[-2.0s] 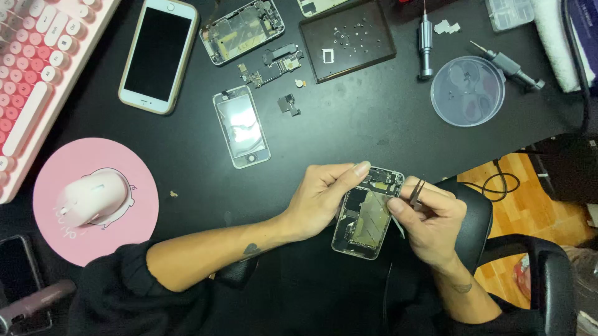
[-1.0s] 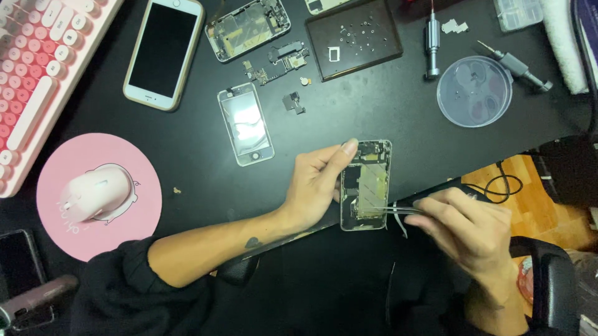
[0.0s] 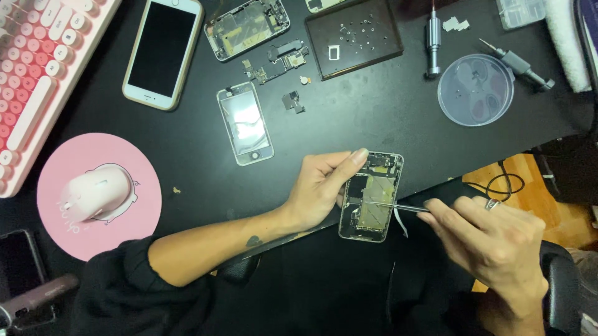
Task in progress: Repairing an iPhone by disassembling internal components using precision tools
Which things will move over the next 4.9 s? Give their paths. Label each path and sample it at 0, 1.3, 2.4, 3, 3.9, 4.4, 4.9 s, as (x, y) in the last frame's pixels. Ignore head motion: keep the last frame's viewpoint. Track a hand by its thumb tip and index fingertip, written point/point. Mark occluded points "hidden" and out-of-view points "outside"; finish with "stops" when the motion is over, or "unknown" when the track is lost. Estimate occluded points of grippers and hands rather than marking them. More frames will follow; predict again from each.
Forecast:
opened iPhone with exposed logic board: (371, 197) (373, 194) (375, 180) (368, 155) stops
curved metal tweezers: (413, 208) (410, 207) (414, 227) (367, 223) (381, 247) (386, 246) (391, 248)
left hand: (361, 155)/(364, 186) (364, 157)/(341, 186) (358, 155)/(354, 181) (338, 146)/(352, 127) (333, 145)/(338, 122) stops
right hand: (425, 209)/(433, 206) (422, 207)/(432, 205) (388, 225)/(394, 200) (372, 194)/(375, 189) (399, 196)/(385, 201) (406, 198)/(386, 199) (404, 197)/(393, 197)

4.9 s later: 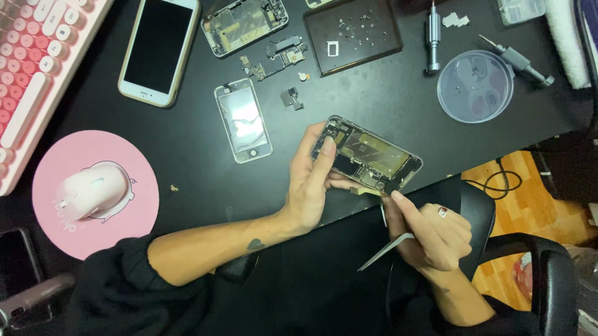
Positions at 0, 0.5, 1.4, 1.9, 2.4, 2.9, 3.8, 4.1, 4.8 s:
left hand: (328, 141)/(336, 118) (330, 146)/(339, 120) (328, 144)/(342, 123) (328, 142)/(341, 122) (329, 142)/(342, 120) (331, 140)/(344, 116) (333, 139)/(346, 114) (343, 146)/(349, 116) (350, 147)/(355, 124)
right hand: (402, 195)/(391, 195) (401, 193)/(390, 198) (399, 192)/(394, 195) (395, 194)/(388, 198) (395, 192)/(389, 199) (394, 192)/(392, 198) (395, 191)/(391, 196) (385, 203)/(401, 190) unknown

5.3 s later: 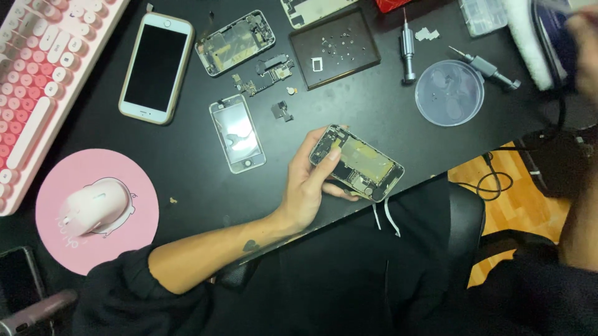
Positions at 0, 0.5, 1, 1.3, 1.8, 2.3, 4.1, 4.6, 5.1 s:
curved metal tweezers: hidden (483, 41) (472, 39) (484, 50) stops
gray precision screwdriver: (486, 68) (486, 68) (478, 73) (484, 69) (492, 11) (469, 22) hidden hidden outside
right hand: (561, 28)/(559, 21) (493, 54)/(499, 46) (484, 50)/(492, 54) (471, 68)/(487, 64) (463, 11)/(484, 31) (446, 29)/(449, 25) unknown

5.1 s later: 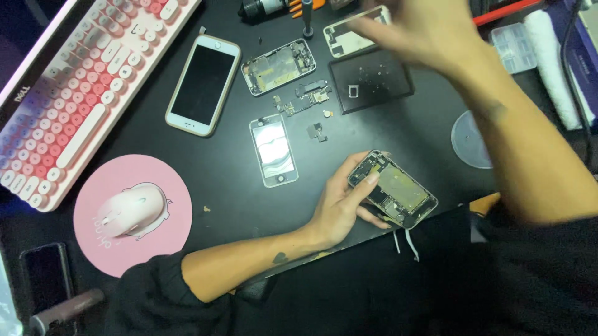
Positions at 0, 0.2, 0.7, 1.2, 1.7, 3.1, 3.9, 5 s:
opened iPhone with exposed logic board: (392, 189) (392, 188) (390, 189) (391, 192) (408, 181) (407, 190) stops
silver precision screwdriver: hidden (499, 96) (532, 160) (532, 182) (483, 187) (471, 168) (487, 172) (499, 184)
round clear plastic dish: (472, 140) (472, 140) (494, 138) (483, 121) stops
left hand: (377, 177)/(381, 158) (379, 177)/(384, 155) (383, 177)/(387, 154) (397, 193)/(393, 155) (421, 178)/(417, 119) (408, 216)/(420, 142) outside/(238, 308) unknown

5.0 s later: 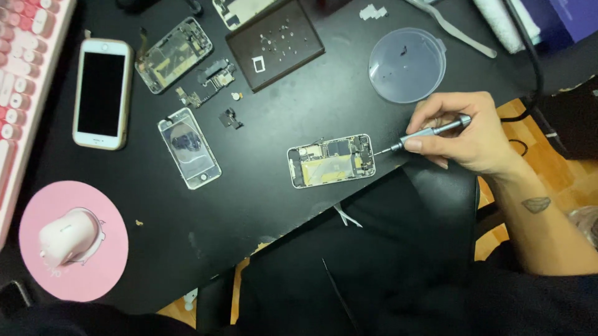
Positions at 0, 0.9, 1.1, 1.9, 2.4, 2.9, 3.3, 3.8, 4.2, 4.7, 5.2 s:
gray precision screwdriver: (193, 5) (193, 5) (193, 5) (193, 5) (193, 5) (196, 7) (422, 132) (387, 150) (375, 152) (366, 156) hidden
silver precision screwdriver: (426, 135) (430, 137) (426, 148) (367, 116) (365, 111) (363, 105) (361, 101) stops
right hand: (404, 145)/(414, 136) (406, 149)/(410, 142) (400, 159)/(400, 148) (356, 114)/(363, 105) (203, 36)/outside outside/(183, 18) (404, 155)/(387, 136) (398, 168)/(390, 150) (386, 165)/(399, 161) (391, 155)/(394, 161) (377, 163)/(383, 160)

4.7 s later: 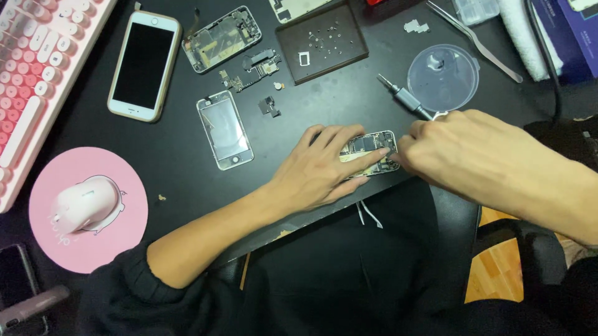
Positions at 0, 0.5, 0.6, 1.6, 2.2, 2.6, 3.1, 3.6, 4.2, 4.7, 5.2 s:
right hand: (427, 156)/(429, 162) (412, 163)/(418, 161) (411, 161)/(419, 161) (404, 162)/(406, 146) (397, 176)/(393, 143) (392, 175)/(389, 136) (383, 166)/(395, 132) (383, 165)/(404, 138) (408, 153)/(429, 146) (479, 101)/(450, 76) (479, 114)/(445, 86)

